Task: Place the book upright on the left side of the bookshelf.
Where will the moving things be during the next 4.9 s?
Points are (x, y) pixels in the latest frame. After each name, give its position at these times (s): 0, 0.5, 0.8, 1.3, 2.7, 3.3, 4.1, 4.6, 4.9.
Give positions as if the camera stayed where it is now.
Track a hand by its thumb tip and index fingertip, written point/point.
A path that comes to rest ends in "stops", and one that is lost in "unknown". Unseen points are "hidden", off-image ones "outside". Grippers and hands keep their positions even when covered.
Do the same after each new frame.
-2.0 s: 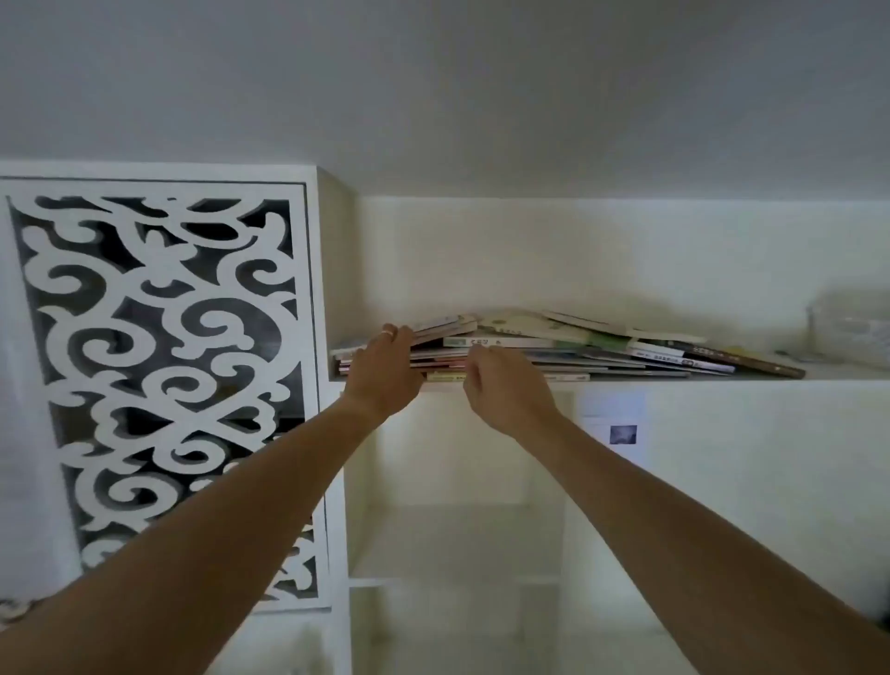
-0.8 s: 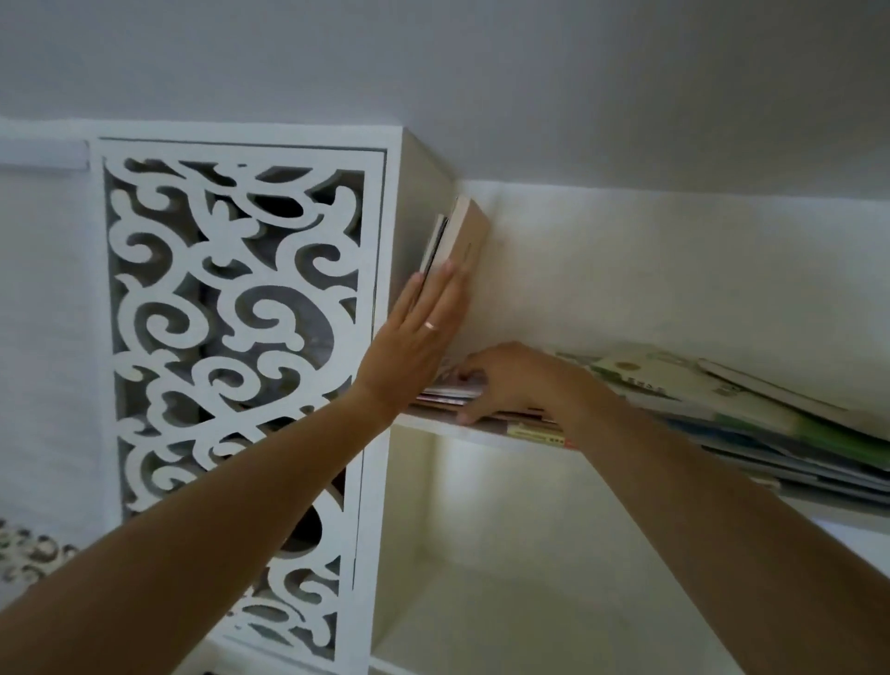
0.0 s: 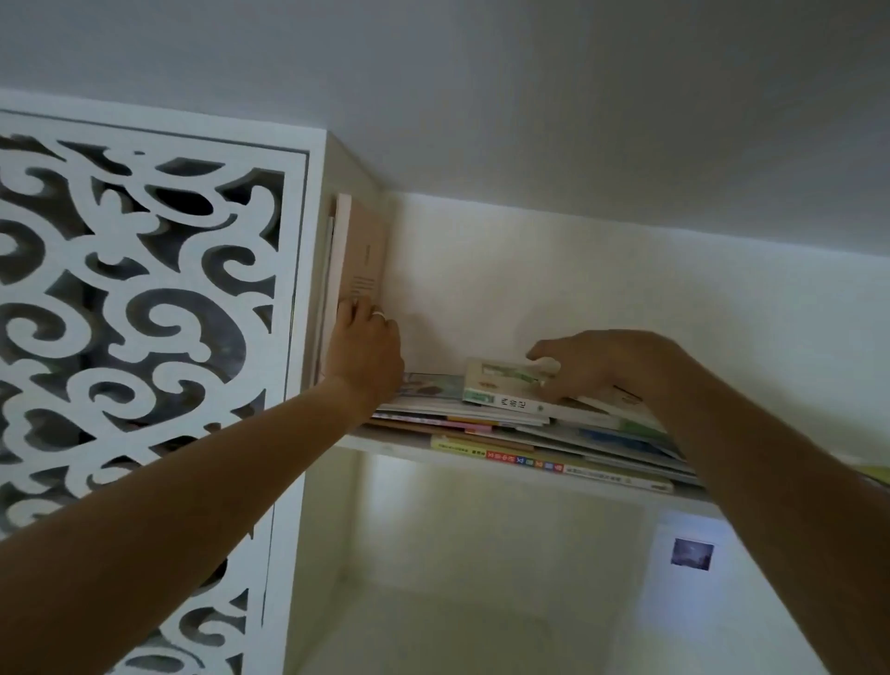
pale pink book with thin booklet: (355, 278) (357, 276) (354, 275) (342, 253) (337, 274) stops
green-spined and yellow paperback pair: (591, 390) (571, 378) (547, 350) (383, 237) (375, 291) (359, 259) (365, 276) (375, 285) (364, 278)
left hand: (391, 347)/(374, 335) (395, 340)/(376, 332) (393, 335)/(383, 327) (373, 255)/(415, 287) (384, 241)/(382, 230) (372, 326)/(373, 310) (389, 359)/(392, 357) (420, 281)/(427, 325) (444, 315)/(413, 366)
right hand: (541, 396)/(538, 351) (599, 410)/(596, 377) (566, 366)/(556, 350) (383, 256)/(402, 244) (348, 359)/(384, 266) (335, 391)/(368, 331) (445, 397)/(449, 389) (467, 392)/(479, 367) (484, 386)/(452, 360)

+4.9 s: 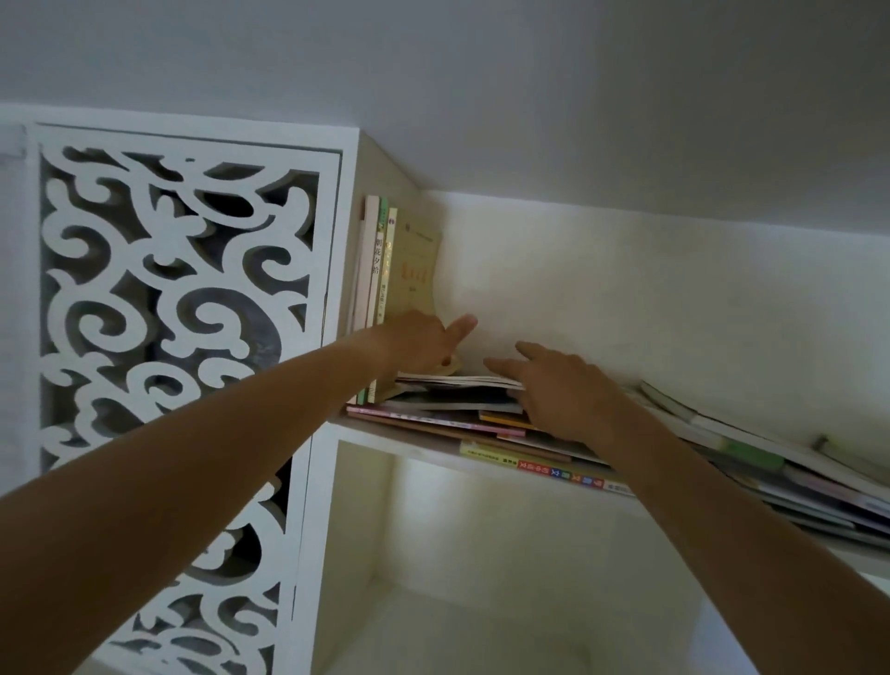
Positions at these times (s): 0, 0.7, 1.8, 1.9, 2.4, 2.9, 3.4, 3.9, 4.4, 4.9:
white magazine with dark portrait cover: (466, 381) (526, 335) (419, 328) (494, 357) (501, 342) (515, 340) (530, 321) (502, 281) (419, 247) (417, 267)
white-and-green novel with cream book: (674, 426) (674, 426) (674, 426) (674, 426) (674, 426) (635, 339) (640, 341) (589, 391) (633, 409) (633, 409)
left hand: (477, 316)/(446, 367) (439, 306)/(436, 297) (495, 357)/(497, 322) (479, 373)/(472, 347) (450, 317)/(444, 312) (457, 303)/(455, 296) (473, 297)/(458, 286) (461, 292)/(442, 289) (437, 334)/(415, 286) (420, 335)/(415, 285)
right hand: (519, 391)/(485, 362) (566, 328)/(580, 348) (513, 366)/(511, 365) (492, 365)/(515, 358) (529, 360)/(541, 310) (622, 370)/(630, 320) (634, 356)/(635, 350) (552, 388)/(573, 382) (419, 266)/(400, 270) (413, 305)/(405, 305)

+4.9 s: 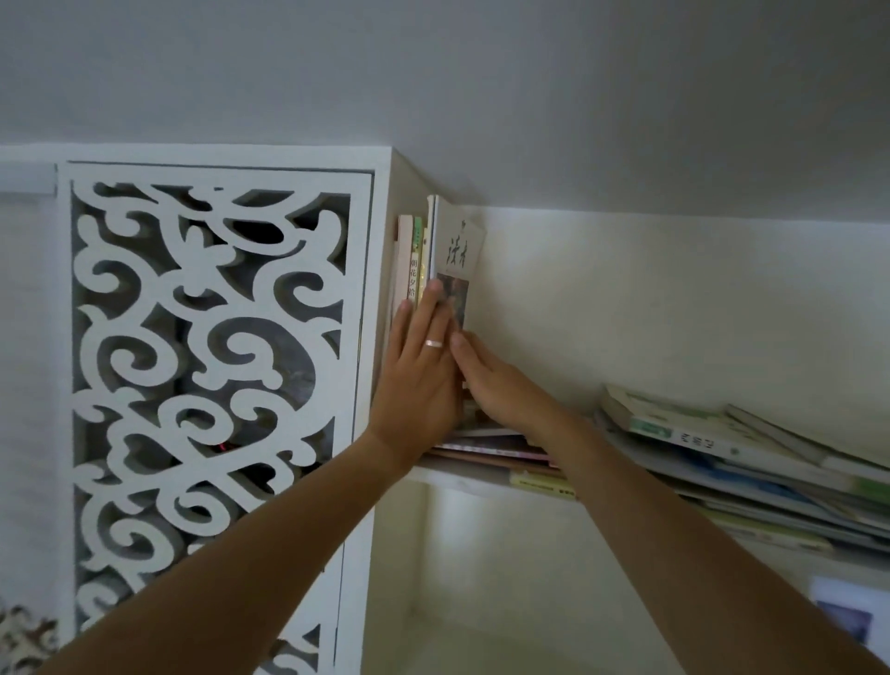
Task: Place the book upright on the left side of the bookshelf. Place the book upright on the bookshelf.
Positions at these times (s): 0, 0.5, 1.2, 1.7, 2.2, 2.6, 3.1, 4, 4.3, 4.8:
white magazine with dark portrait cover: (452, 285) (452, 309) stops
white-and-green novel with cream book: (695, 431) (695, 431) (792, 455) (867, 474) (810, 422) (700, 385) (614, 245) (499, 293) (487, 307) (477, 302)
brown notebook with small pink and teal books: (487, 450) (487, 450) (487, 450) (487, 450) (487, 450) (487, 450) (487, 450) (487, 450) (511, 444) (473, 449)
left hand: (459, 357)/(451, 305) (518, 412)/(491, 420) (657, 440)/(633, 391) (700, 453)/(651, 416) (594, 377)/(565, 372) (544, 322)/(511, 333) (526, 235)/(504, 198) (468, 338)/(464, 325) (491, 435)/(498, 419) (444, 466)/(447, 424)
right hand: (452, 327)/(440, 325) (520, 425)/(534, 422) (618, 438)/(617, 391) (761, 490)/(780, 433) (697, 434)/(669, 373) (676, 417)/(657, 407) (542, 316)/(545, 286) (455, 410)/(463, 345) (571, 411)/(578, 430) (465, 478)/(480, 439)

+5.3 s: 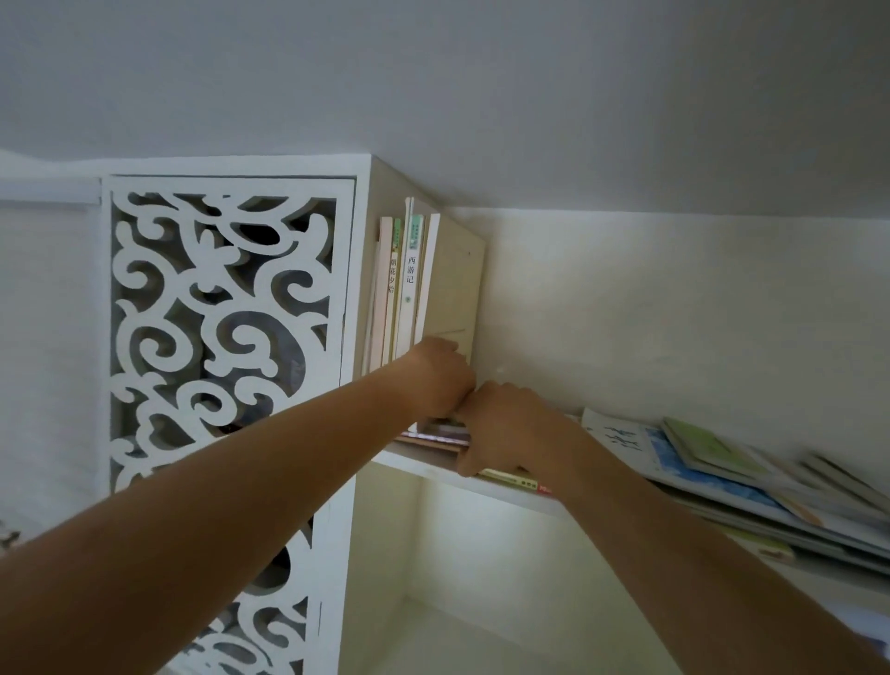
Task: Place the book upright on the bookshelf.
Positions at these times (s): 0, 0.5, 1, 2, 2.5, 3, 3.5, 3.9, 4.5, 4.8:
white-and-green novel with cream book: (438, 299) (454, 305) (452, 307) (436, 311) (444, 305) (421, 284) (409, 264) (415, 315) stops
brown notebook with small pink and teal books: (439, 434) (478, 438) (482, 443) (502, 411) (544, 391) (540, 288) (463, 304) (470, 297) (464, 301) (463, 299)
bunch of blue-covered magazines and orange booklet: (661, 459) (661, 459) (661, 459) (661, 459) (661, 459) (661, 459) (661, 459) (661, 459) (637, 432) (630, 432)
left hand: (448, 387)/(436, 393) (474, 383)/(466, 396) (470, 409)/(449, 413) (481, 375)/(502, 380) (505, 363)/(528, 348) (492, 313)/(488, 307) (467, 322)/(490, 263) (470, 376)/(470, 346) (482, 375)/(468, 350) (485, 379)/(473, 356)
right hand: (458, 467)/(467, 433) (511, 475)/(505, 423) (515, 479)/(512, 430) (512, 430)/(518, 400) (531, 430)/(548, 375) (549, 338)/(566, 346) (412, 423)/(443, 411) (432, 445)/(470, 452) (642, 469)/(617, 412) (665, 460)/(653, 437)

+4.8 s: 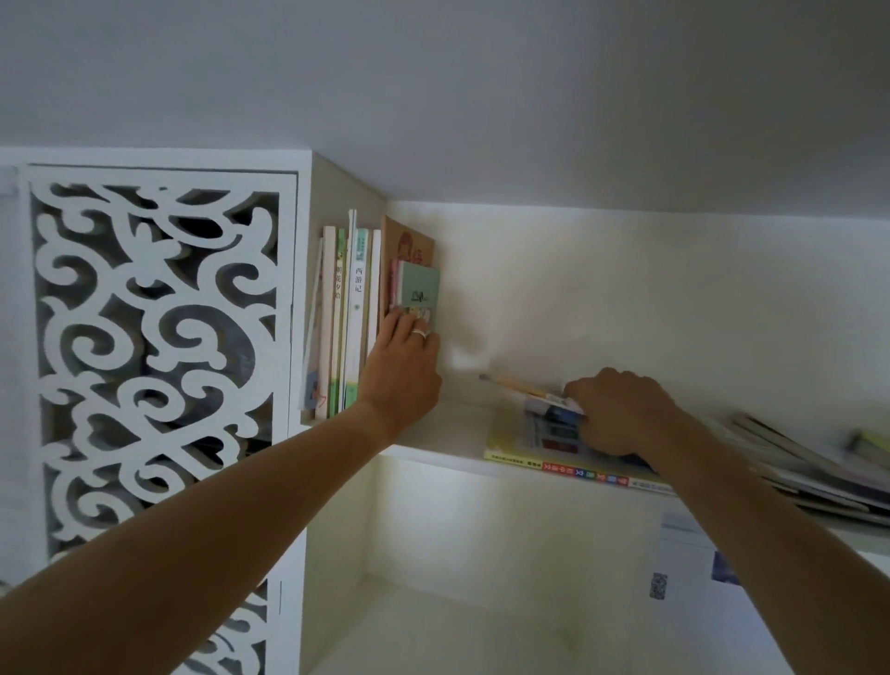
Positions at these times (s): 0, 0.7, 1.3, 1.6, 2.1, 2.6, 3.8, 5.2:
brown notebook with small pink and teal books: (409, 290) (396, 280) (406, 279) (392, 279) (398, 265) hidden (382, 320) (382, 320)
bunch of blue-covered magazines and orange booklet: (556, 401) (446, 325) (471, 283) (420, 288) (445, 287) (413, 304) (416, 303) (435, 315)
small green-and-white booklets: (665, 423) (665, 423) (665, 423) (665, 423) (665, 423) (665, 423) (665, 423) (728, 445)
left hand: (430, 362)/(418, 342) (444, 363)/(444, 325) (448, 314)/(456, 305) (461, 321)/(433, 322) (447, 327)/(408, 269) (416, 327)/(401, 270) (453, 397)/(438, 342) (458, 387)/(437, 344)
right hand: (584, 422)/(575, 405) (398, 340)/(426, 292) (495, 336)/(507, 327) (414, 400)/(441, 313) (377, 422)/(410, 397) (386, 418)/(433, 314) (442, 438)/(457, 422) (781, 474)/(754, 438)

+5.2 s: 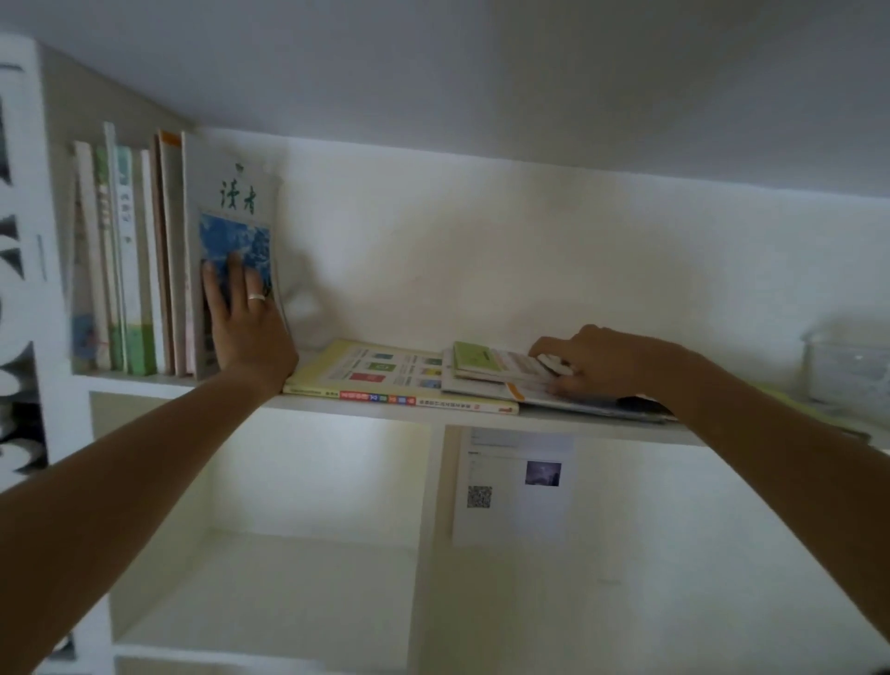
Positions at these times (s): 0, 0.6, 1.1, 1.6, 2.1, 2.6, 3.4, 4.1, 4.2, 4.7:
bunch of blue-covered magazines and orange booklet: (229, 250) (229, 251) (222, 244) (189, 216) (174, 205) (148, 239) stops
small green-and-white booklets: (501, 363) (509, 359) (392, 272) (256, 216) (249, 230) (216, 214) (208, 249) stops
lilac-and-white book: (494, 387) (494, 387) (494, 387) (337, 318) (361, 244) (264, 257) stops
yellow book with multicolored spine: (396, 377) (396, 377) (396, 377) (396, 377) (396, 377) (396, 377) (393, 381) (408, 360) (402, 375) (388, 379)
thin gray-blue magazine: (605, 404) (605, 404) (605, 404) (605, 404) (605, 404) (605, 404) (605, 404) (488, 339) (492, 366) (447, 350)
left hand: (277, 330)/(254, 286) (274, 335)/(248, 297) (276, 303)/(257, 291) (249, 237)/(267, 280) (246, 278)/(222, 244) (266, 284)/(215, 238) (274, 318)/(271, 270) (269, 330)/(267, 287) (273, 330)/(269, 288) (289, 309)/(274, 289)
right hand: (547, 385)/(535, 359) (550, 382)/(531, 331) (414, 295)/(447, 288) (270, 318)/(266, 286) (341, 228)/(343, 248) (249, 253)/(240, 255) (412, 380)/(427, 357) (500, 373)/(494, 358) (508, 385)/(483, 367) (396, 338)/(396, 330)

